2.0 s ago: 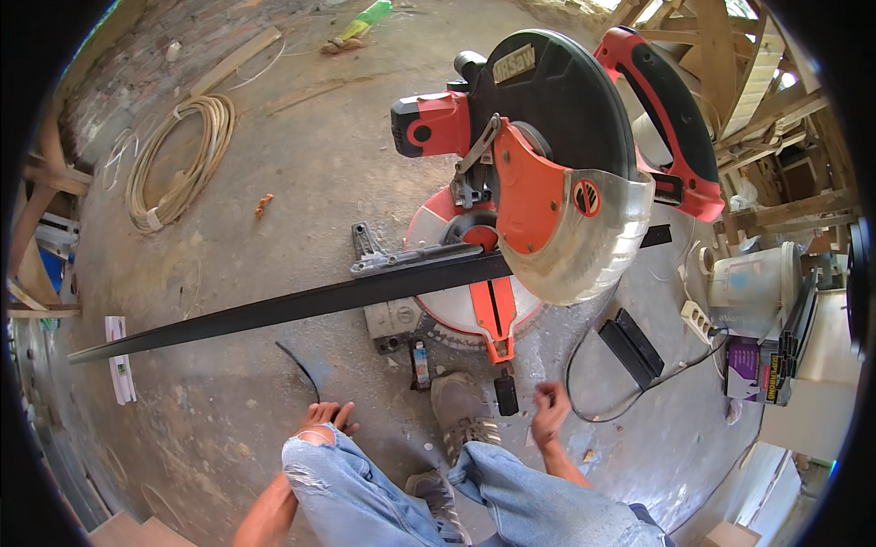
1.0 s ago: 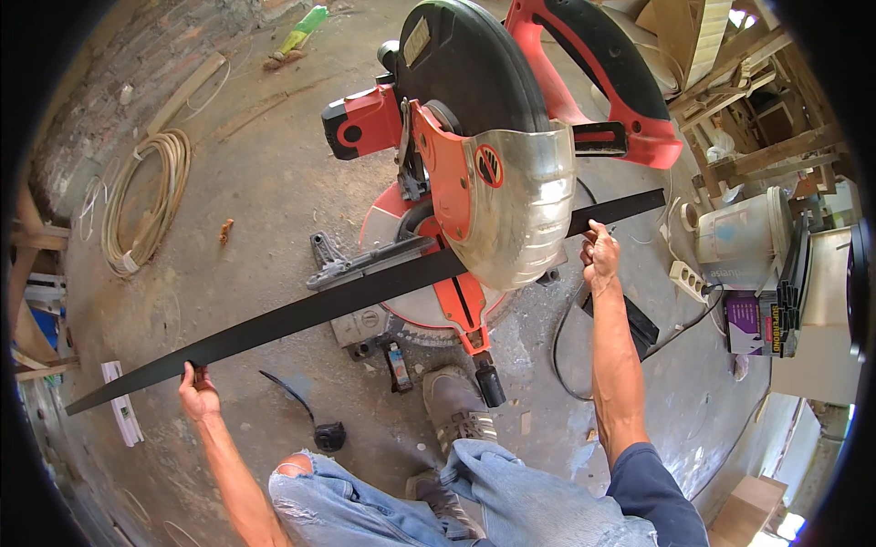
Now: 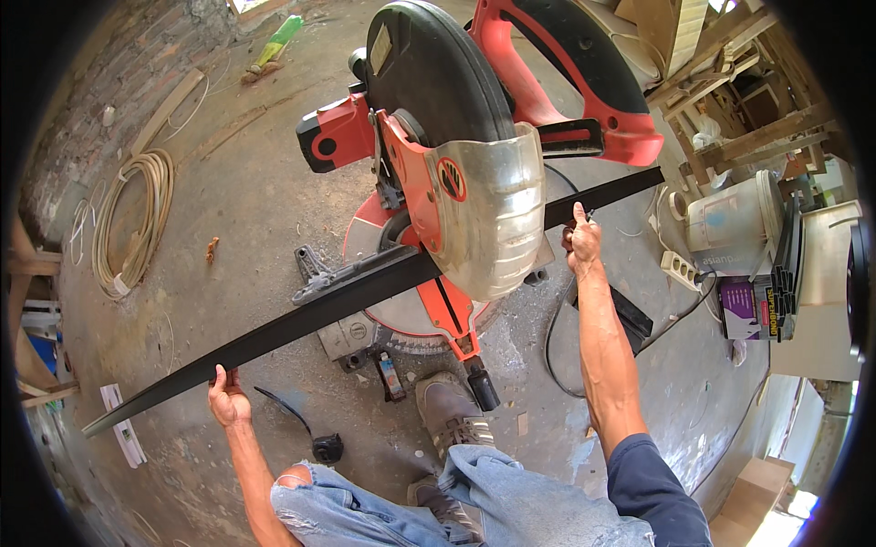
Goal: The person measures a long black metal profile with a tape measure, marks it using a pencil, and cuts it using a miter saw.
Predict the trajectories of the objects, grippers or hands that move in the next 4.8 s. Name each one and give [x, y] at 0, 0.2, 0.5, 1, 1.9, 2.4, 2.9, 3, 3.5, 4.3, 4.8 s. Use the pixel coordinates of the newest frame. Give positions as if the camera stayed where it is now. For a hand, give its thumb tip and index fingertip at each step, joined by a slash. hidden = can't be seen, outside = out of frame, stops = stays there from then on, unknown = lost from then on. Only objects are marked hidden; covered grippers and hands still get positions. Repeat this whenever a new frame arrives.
long black metal profile: [349, 297] [349, 297] [344, 298] [310, 307] [290, 312] hidden hidden hidden hidden [277, 316] [290, 310]
red and black miter saw: [438, 185] [438, 185] [438, 185] [438, 185] [455, 187] [470, 266] [465, 263] [463, 263] [464, 262] [454, 253] [471, 246]
left hand: [216, 367]/[215, 361] [216, 366]/[215, 360] [223, 359]/[212, 368] [387, 294]/[391, 271] [376, 293]/[380, 270] unknown
right hand: [577, 202]/[576, 220] [579, 202]/[574, 220] [577, 197]/[562, 223] [526, 358]/[530, 356] [485, 0]/[485, 14] [555, 294]/[571, 226] [559, 300]/[567, 229] [557, 298]/[567, 228] [555, 303]/[570, 233] [542, 269]/[558, 230] [593, 169]/[537, 230]

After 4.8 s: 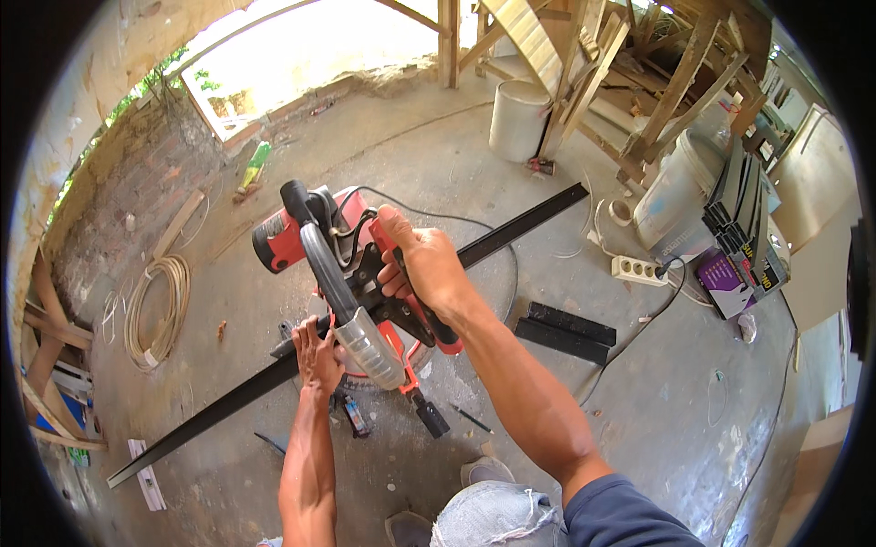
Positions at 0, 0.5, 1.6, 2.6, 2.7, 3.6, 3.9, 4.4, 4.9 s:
red and black miter saw: [359, 287] [336, 290] [334, 293] [329, 293] [328, 293] [331, 293] [339, 286] [334, 289] [330, 289]
right hand: [387, 205]/[392, 262] [365, 199]/[372, 245] [376, 205]/[385, 264] [378, 214]/[386, 271] [378, 214]/[386, 271] [381, 221]/[381, 268] stops

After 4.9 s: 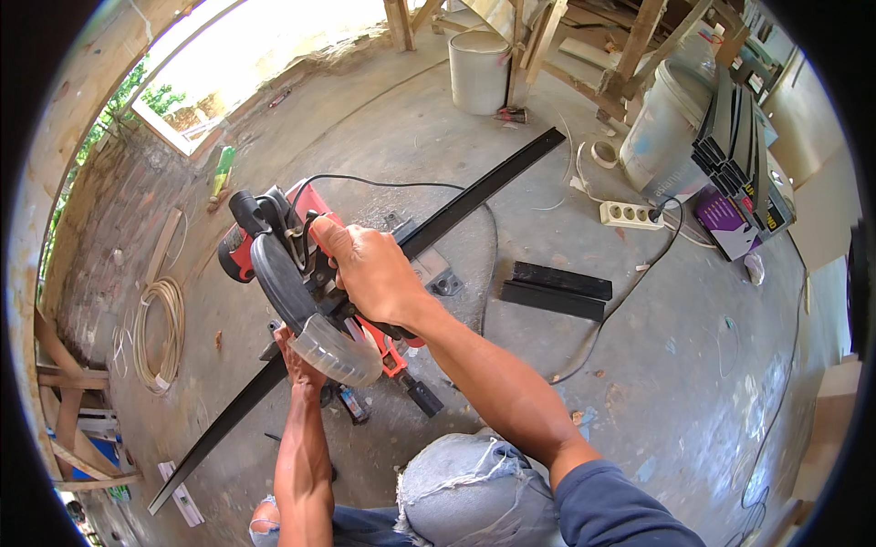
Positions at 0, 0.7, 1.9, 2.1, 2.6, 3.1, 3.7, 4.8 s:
right hand: [323, 221]/[343, 265] [324, 224]/[349, 268] [328, 232]/[347, 270] [329, 232]/[348, 271] [331, 235]/[351, 273] [336, 240]/[359, 277] stops

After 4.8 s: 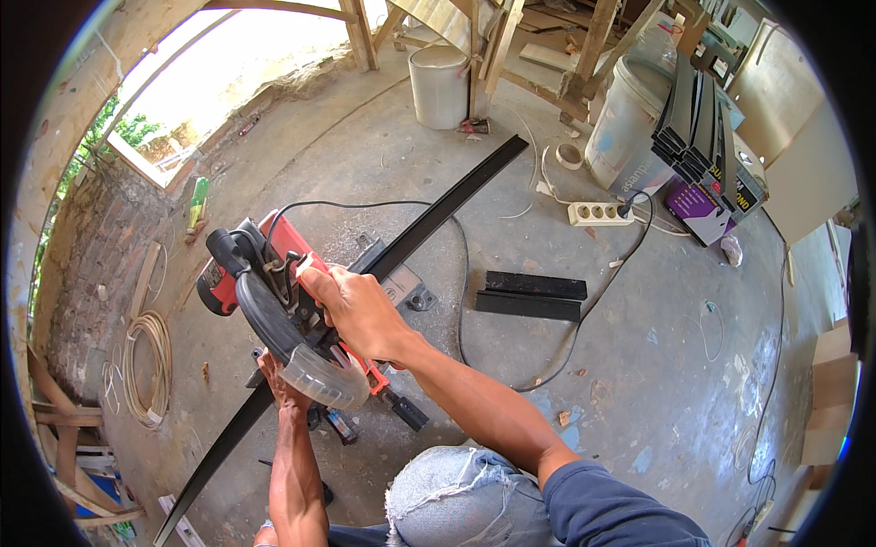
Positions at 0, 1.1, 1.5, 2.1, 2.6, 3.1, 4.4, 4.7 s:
red and black miter saw: [290, 316] [292, 316] [290, 316] [292, 317] [295, 316] [295, 318] [307, 323] [289, 319]
right hand: [310, 270]/[336, 301] [308, 267]/[330, 298] [305, 267]/[329, 299] [307, 267]/[330, 299] [310, 268]/[334, 300] [312, 274]/[335, 302] [343, 305]/[358, 329] [275, 248]/[305, 275]

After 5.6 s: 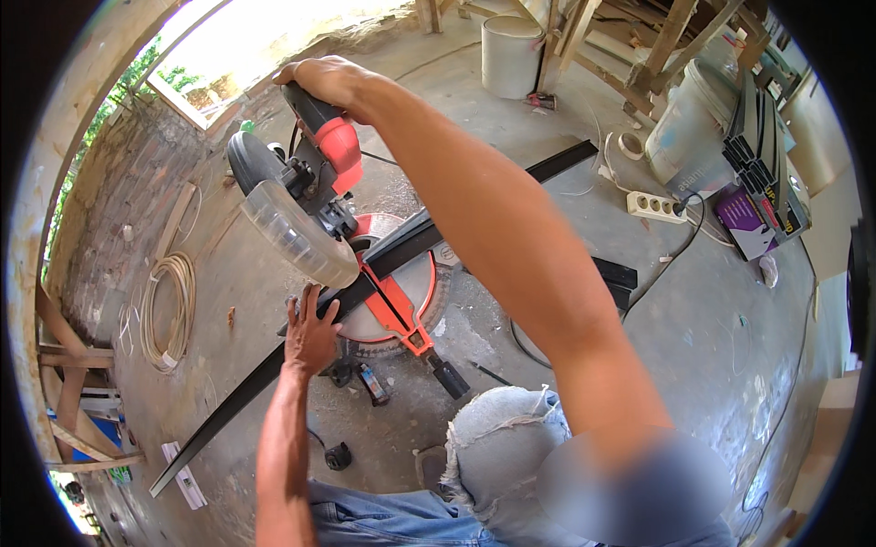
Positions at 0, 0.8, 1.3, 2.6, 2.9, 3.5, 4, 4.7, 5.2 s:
long black metal profile: [268, 369] [272, 372] [286, 407] [284, 448] stops
short black metal profile: [545, 170] [481, 207] [495, 215] [127, 399] [120, 478] [101, 467] [91, 444] [132, 408] [147, 410]
black tape measure with yellow blade: [338, 455] [338, 455] [338, 455] [338, 455] [338, 455] [343, 450] [292, 345] [368, 330] [392, 371]
left hand: [336, 328]/[333, 305] [241, 397]/[248, 395] [245, 427]/[250, 425] [167, 354]/[156, 301] [104, 391]/[109, 370] [102, 417]/[98, 402] [140, 379]/[156, 377] [186, 355]/[194, 351] [139, 363]/[186, 344]
right hand: [276, 80]/[290, 97] [492, 198]/[496, 211] [511, 203]/[511, 208] [300, 366]/[281, 350] [274, 396]/[270, 380] [358, 478]/[346, 467] [264, 354]/[277, 338] [360, 358]/[341, 325] [372, 377]/[368, 365]

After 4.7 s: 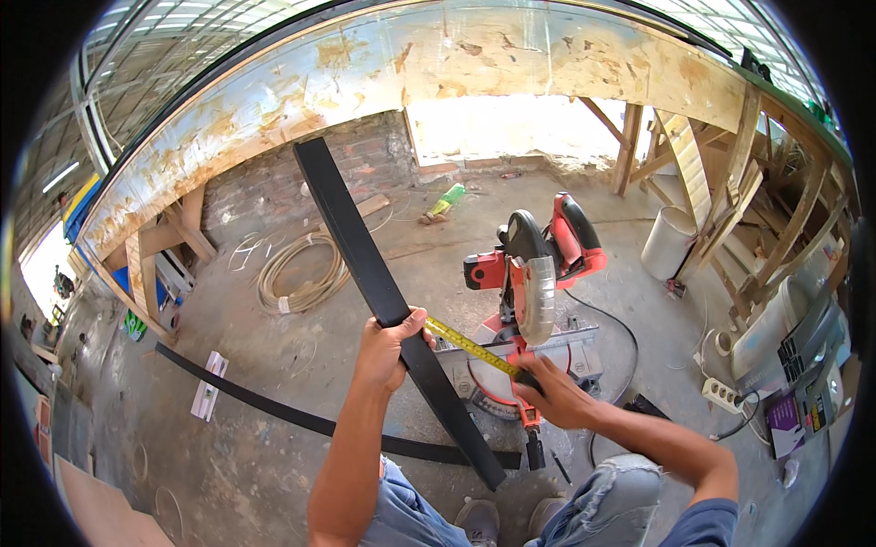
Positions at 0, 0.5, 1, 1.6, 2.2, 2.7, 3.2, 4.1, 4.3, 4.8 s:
short black metal profile: [387, 304] [395, 317] [388, 307] [367, 364] [368, 365] [366, 367] [364, 367] [365, 369] [366, 372] [337, 329]
black tape measure with yellow blade: [528, 380] [522, 416] [480, 380] [596, 386] [602, 390] [601, 392] [598, 393] [593, 395] [584, 401] [579, 403]
left hand: [421, 310]/[420, 313] [357, 284]/[412, 304] [356, 292]/[422, 311] [245, 305]/[277, 310] [236, 306]/[260, 309] [233, 305]/[257, 307] [232, 306]/[256, 309] [235, 306]/[258, 309] [227, 311]/[267, 307] [290, 285]/[342, 306]
right hand: [518, 394]/[519, 366] [516, 410]/[511, 404] [470, 371]/[466, 367] [583, 397]/[583, 375] [588, 398]/[591, 378] [588, 400]/[588, 380] [580, 401]/[586, 382] [577, 404]/[580, 384] [572, 408]/[571, 386] [570, 413]/[563, 392]

